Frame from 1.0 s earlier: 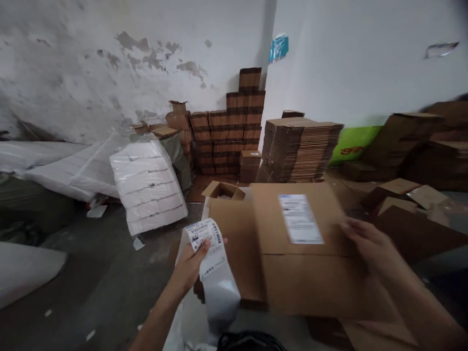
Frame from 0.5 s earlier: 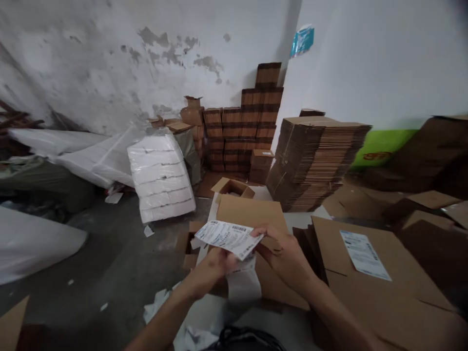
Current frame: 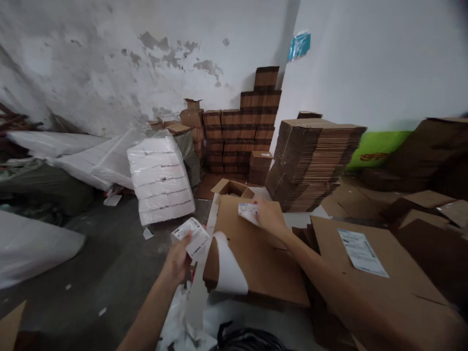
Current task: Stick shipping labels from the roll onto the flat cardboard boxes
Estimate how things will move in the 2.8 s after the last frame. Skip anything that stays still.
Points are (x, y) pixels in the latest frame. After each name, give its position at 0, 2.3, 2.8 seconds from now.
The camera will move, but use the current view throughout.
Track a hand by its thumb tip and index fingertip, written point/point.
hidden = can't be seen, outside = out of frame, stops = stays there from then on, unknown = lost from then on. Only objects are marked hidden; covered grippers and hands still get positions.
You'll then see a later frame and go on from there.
strip of shipping labels: (195, 241) (234, 247) (242, 218)
white shipping label: (250, 214) (356, 249) (356, 249)
left hand: (192, 234)/(199, 231) (248, 252)/(251, 240) (181, 233)/(190, 225)
right hand: (253, 208)/(257, 204) (288, 243)/(285, 231) (267, 203)/(265, 206)

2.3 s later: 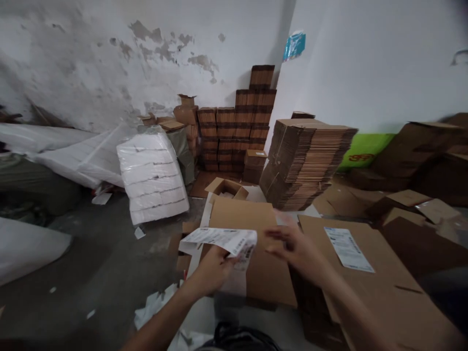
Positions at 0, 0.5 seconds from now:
strip of shipping labels: (227, 249) (235, 220)
left hand: (240, 254)/(244, 241) (172, 234)/(182, 225)
right hand: (280, 243)/(278, 231) (261, 203)/(259, 207)

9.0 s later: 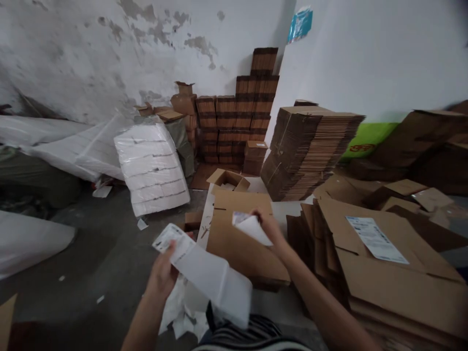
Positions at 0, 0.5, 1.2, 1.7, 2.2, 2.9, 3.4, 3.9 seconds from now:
strip of shipping labels: (197, 265) (205, 258) (228, 253) (196, 247) (200, 253) (219, 243) (201, 246) (203, 254)
flat cardboard box: (245, 237) (259, 217) (390, 255) (390, 255) (390, 255) hidden hidden hidden
flat cardboard box: hidden hidden (247, 221) (247, 221) (252, 223) (385, 243) stops
white shipping label: (251, 228) (257, 233) (388, 259) (388, 259) (388, 259) hidden hidden hidden
white shipping label: hidden (198, 247) (222, 239) (251, 230) (250, 233) (391, 249) stops
white shipping label: hidden hidden hidden hidden (199, 244) (221, 235) (199, 237) (243, 239)
left hand: (180, 242)/(187, 235) (202, 240)/(209, 236) (230, 258)/(234, 244) (173, 241)/(176, 231) (200, 243)/(202, 239) (218, 235)/(226, 234) (185, 231)/(194, 223) (196, 239)/(200, 241)
right hand: (254, 222)/(256, 219) (302, 231)/(307, 221) (239, 251)/(233, 242) (251, 221)/(254, 216) (289, 229)/(294, 220) (234, 244)/(226, 235) (220, 246)/(217, 242) (243, 246)/(246, 221)

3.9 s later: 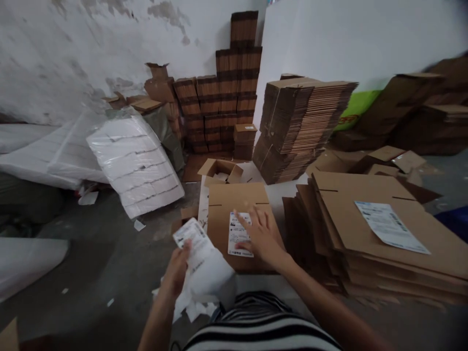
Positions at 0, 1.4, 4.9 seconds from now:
strip of shipping labels: (201, 255) (221, 253) (187, 258)
white shipping label: (241, 234) (380, 232) hidden
left hand: (191, 242)/(197, 242) (233, 260)/(234, 243) (172, 256)/(175, 245)
right hand: (242, 239)/(242, 213) (238, 248)/(233, 240) (251, 212)/(249, 213)

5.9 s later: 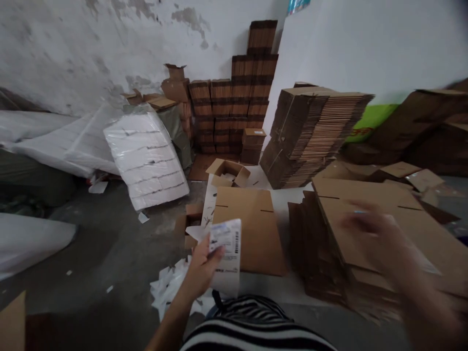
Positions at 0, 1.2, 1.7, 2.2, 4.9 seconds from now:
strip of shipping labels: (222, 253) (212, 260) (209, 260) (214, 261) (206, 240)
white shipping label: (224, 249) (250, 230) (252, 234) (253, 225) hidden
left hand: (225, 246)/(227, 232) (202, 241)/(204, 235) (204, 243)/(205, 240) (211, 249)/(211, 246) (210, 237)/(208, 232)
right hand: (338, 223)/(336, 212) (277, 224)/(283, 219) (276, 239)/(284, 234) (286, 241)/(290, 232) outside

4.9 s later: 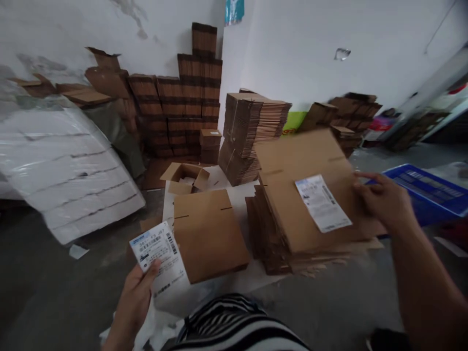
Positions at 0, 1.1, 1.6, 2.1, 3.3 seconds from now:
strip of shipping labels: (161, 263) (173, 276) (175, 262) (159, 262) (172, 274)
flat cardboard box: (316, 192) (317, 213) hidden hidden hidden
flat cardboard box: (208, 234) (208, 232) (299, 206) (299, 206) hidden
flat cardboard box: hidden hidden (201, 232) (201, 232) (329, 205)
white shipping label: (322, 203) (328, 218) hidden hidden hidden
white shipping label: (159, 258) (207, 240) (302, 209) (302, 209) hidden
white shipping label: hidden (169, 272) (171, 249) (191, 250) (324, 202)
left hand: (164, 258)/(163, 252) (169, 267)/(171, 264) (186, 258)/(187, 242) (138, 271)/(141, 259) (152, 259)/(151, 254)
right hand: (344, 186)/(346, 181) (226, 230)/(237, 219) unknown

